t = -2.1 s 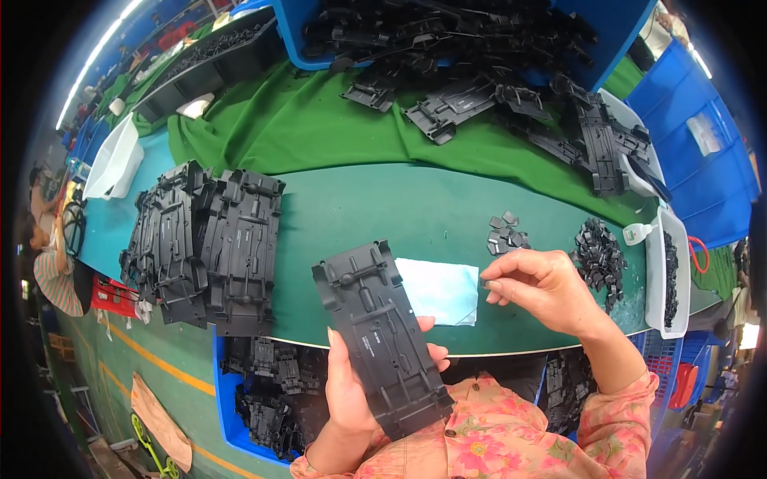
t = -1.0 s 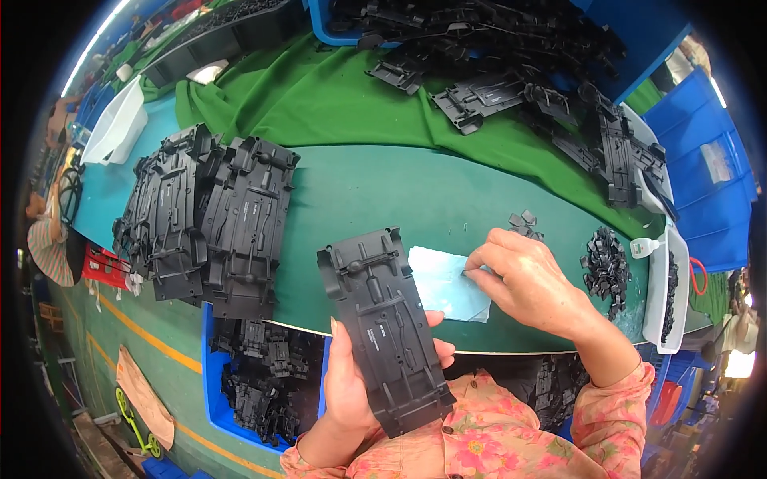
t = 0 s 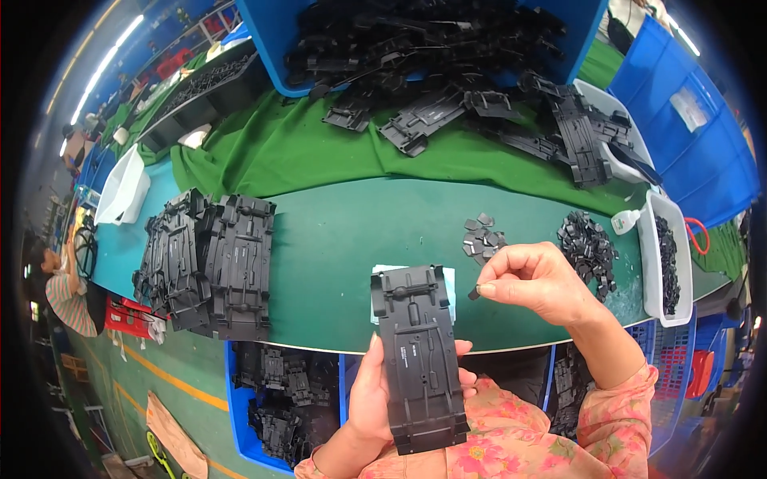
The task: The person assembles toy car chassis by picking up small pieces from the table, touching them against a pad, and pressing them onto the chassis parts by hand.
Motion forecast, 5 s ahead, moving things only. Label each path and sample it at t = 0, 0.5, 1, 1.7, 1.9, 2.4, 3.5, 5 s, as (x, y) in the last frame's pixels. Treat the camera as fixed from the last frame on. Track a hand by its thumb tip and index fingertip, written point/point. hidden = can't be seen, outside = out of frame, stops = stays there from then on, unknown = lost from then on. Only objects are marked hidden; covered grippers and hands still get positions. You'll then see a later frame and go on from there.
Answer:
black toy car chassis: (418, 357) (447, 367) (454, 369) (459, 374) (460, 373) (460, 374) (459, 372) (415, 361)
small black plastic piece: (475, 293) (487, 315) (492, 319) (496, 326) (496, 326) (495, 326) (486, 318) hidden
left hand: (369, 333)/(443, 324) (400, 337)/(468, 332) (410, 340)/(477, 336) (416, 340)/(485, 342) (418, 340)/(488, 343) (417, 340)/(489, 345) (415, 334)/(485, 333) (360, 336)/(427, 324)
right hand: (483, 285)/(479, 287) (499, 320)/(497, 313) (505, 322)/(503, 314) (513, 326)/(508, 317) (514, 328)/(510, 319) (512, 329)/(510, 320) (500, 320)/(498, 309) (573, 281)/(576, 273)

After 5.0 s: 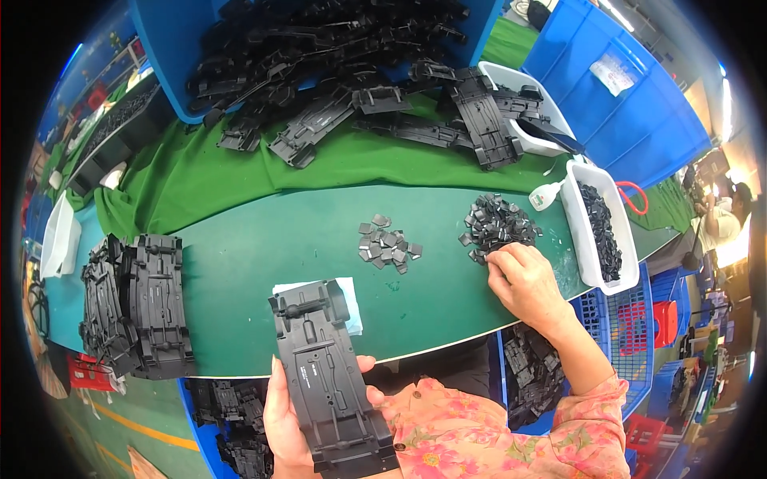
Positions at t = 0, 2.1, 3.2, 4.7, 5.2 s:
black toy car chassis: (328, 377) (289, 387) (293, 392) (400, 385) (403, 386)
small black plastic piece: (487, 257) (356, 283) (331, 295) (376, 335) (375, 336)
left hand: (270, 359)/(334, 338) (240, 371)/(299, 351) (241, 378)/(299, 354) (367, 355)/(426, 351) unknown
right hand: (494, 268)/(495, 260) (358, 280)/(360, 284) (360, 297)/(358, 294) (395, 335)/(389, 326) (395, 336)/(387, 327)

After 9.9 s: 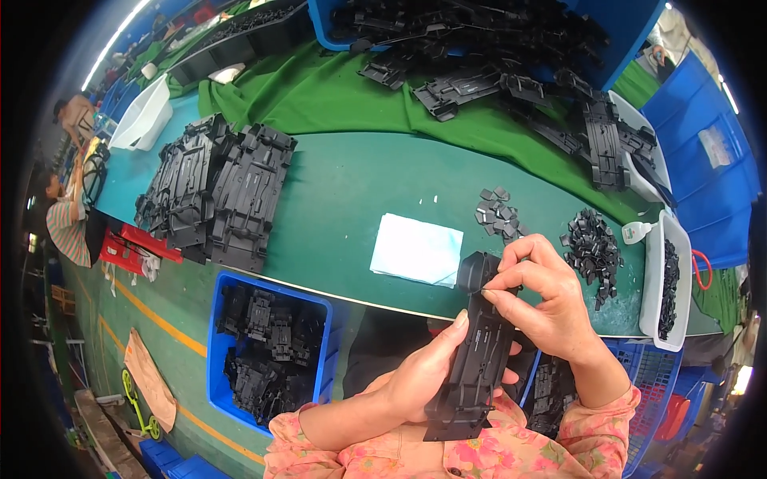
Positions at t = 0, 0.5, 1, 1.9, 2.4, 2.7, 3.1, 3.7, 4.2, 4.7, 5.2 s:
black toy car chassis: (478, 348) (479, 349) (473, 350) (468, 351) (371, 300) (211, 227) (161, 180) stops
black toy car chassis: (526, 87) (526, 87) (526, 87) (526, 87) (526, 87) (526, 87) (526, 87) (528, 90) (567, 76) (542, 128) (438, 324)
left hand: (461, 308)/(512, 332) (463, 311)/(510, 327) (458, 309)/(510, 322) (449, 309)/(505, 318) (359, 287)/(390, 266) (199, 215)/(203, 189) (150, 170)/(158, 161) (147, 169)/(147, 164) (108, 174)/(112, 158) (260, 192)/(301, 190) (417, 263)/(506, 311)
right hand: (496, 297)/(498, 287) (497, 299)/(499, 291) (495, 296)/(493, 283) (487, 295)/(485, 283) (507, 260)/(507, 252) (499, 250)/(499, 247) (487, 235)/(490, 231) (523, 121)/(530, 88) (573, 94)/(576, 92) (611, 218)/(610, 196) (547, 280)/(541, 271)

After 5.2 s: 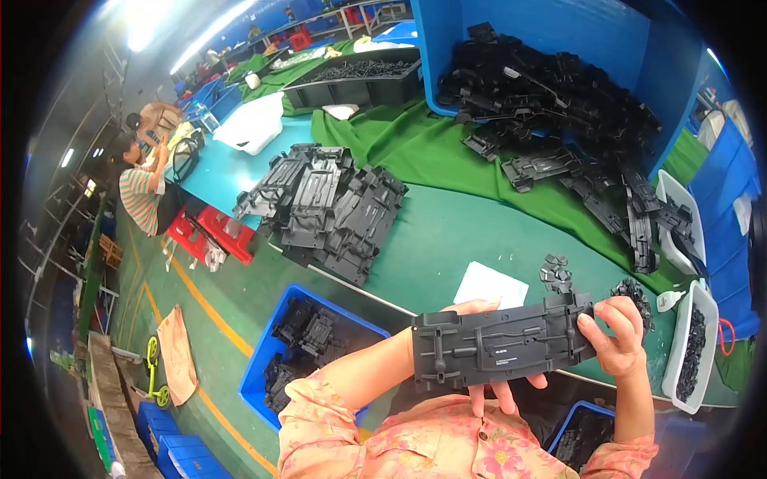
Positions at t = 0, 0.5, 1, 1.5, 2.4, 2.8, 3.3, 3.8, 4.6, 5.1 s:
black toy car chassis: (503, 342) (500, 342) (462, 314) (448, 316) (438, 316) (437, 311) (427, 308) (422, 304) (450, 304) (459, 307)
small black plastic piece: hidden hidden (581, 289) (570, 293) (569, 291) (525, 301) (507, 293) (512, 291) (493, 369) (495, 376)
left hand: (497, 296)/(551, 345) (474, 304)/(518, 344) (384, 293)/(434, 269) (387, 289)/(446, 273) (379, 295)/(440, 279) (377, 294)/(446, 280) (375, 298)/(439, 290) (366, 296)/(446, 297) (388, 289)/(466, 288) (398, 296)/(476, 293)
right hand: (584, 330)/(579, 319) (574, 347)/(566, 328) (494, 388)/(486, 373) (578, 306)/(575, 292) (574, 294)/(569, 296) (536, 305)/(537, 302) (517, 297)/(519, 292) (526, 300)/(526, 294) (506, 382)/(504, 378) (508, 390)/(506, 386)

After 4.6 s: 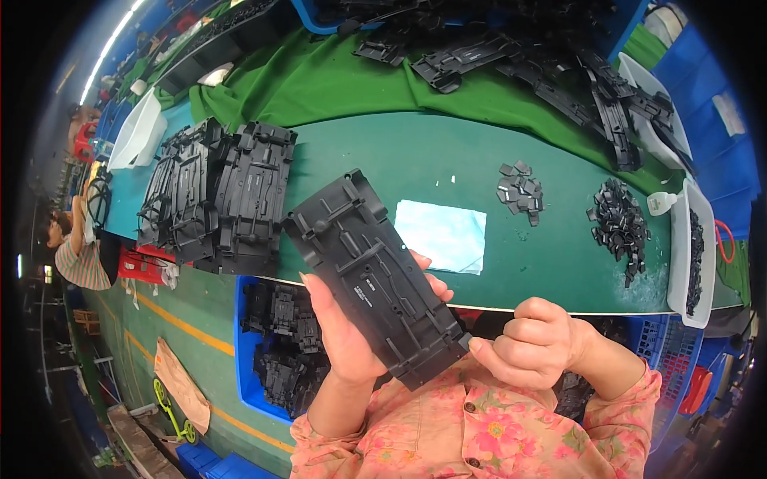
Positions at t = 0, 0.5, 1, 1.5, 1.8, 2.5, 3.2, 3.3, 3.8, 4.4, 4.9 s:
black toy car chassis: (375, 280) (386, 284) (393, 281) (383, 279) (380, 277) (362, 282) (355, 282) (355, 282) (363, 280) (403, 263) (415, 264)
small black plastic piece: hidden hidden hidden (537, 208) (529, 208) (489, 228) (463, 222) (465, 228) (488, 236) (448, 373) (445, 367)
left hand: (295, 278)/(401, 239) (306, 286)/(415, 244) (308, 282)/(424, 251) (306, 271)/(404, 250) (305, 270)/(399, 248) (294, 277)/(386, 250) (290, 278)/(381, 252) (288, 279)/(377, 249) (293, 271)/(386, 245) (329, 244)/(428, 224) (343, 244)/(445, 226)
right hand: (488, 346)/(484, 345) (493, 354)/(488, 354) (496, 352)/(490, 344) (553, 218)/(550, 206) (541, 217)/(536, 200) (505, 229)/(506, 224) (480, 225)/(483, 220) (484, 236)/(485, 230) (498, 230)/(498, 236) (471, 372)/(460, 373) (474, 367)/(458, 366)

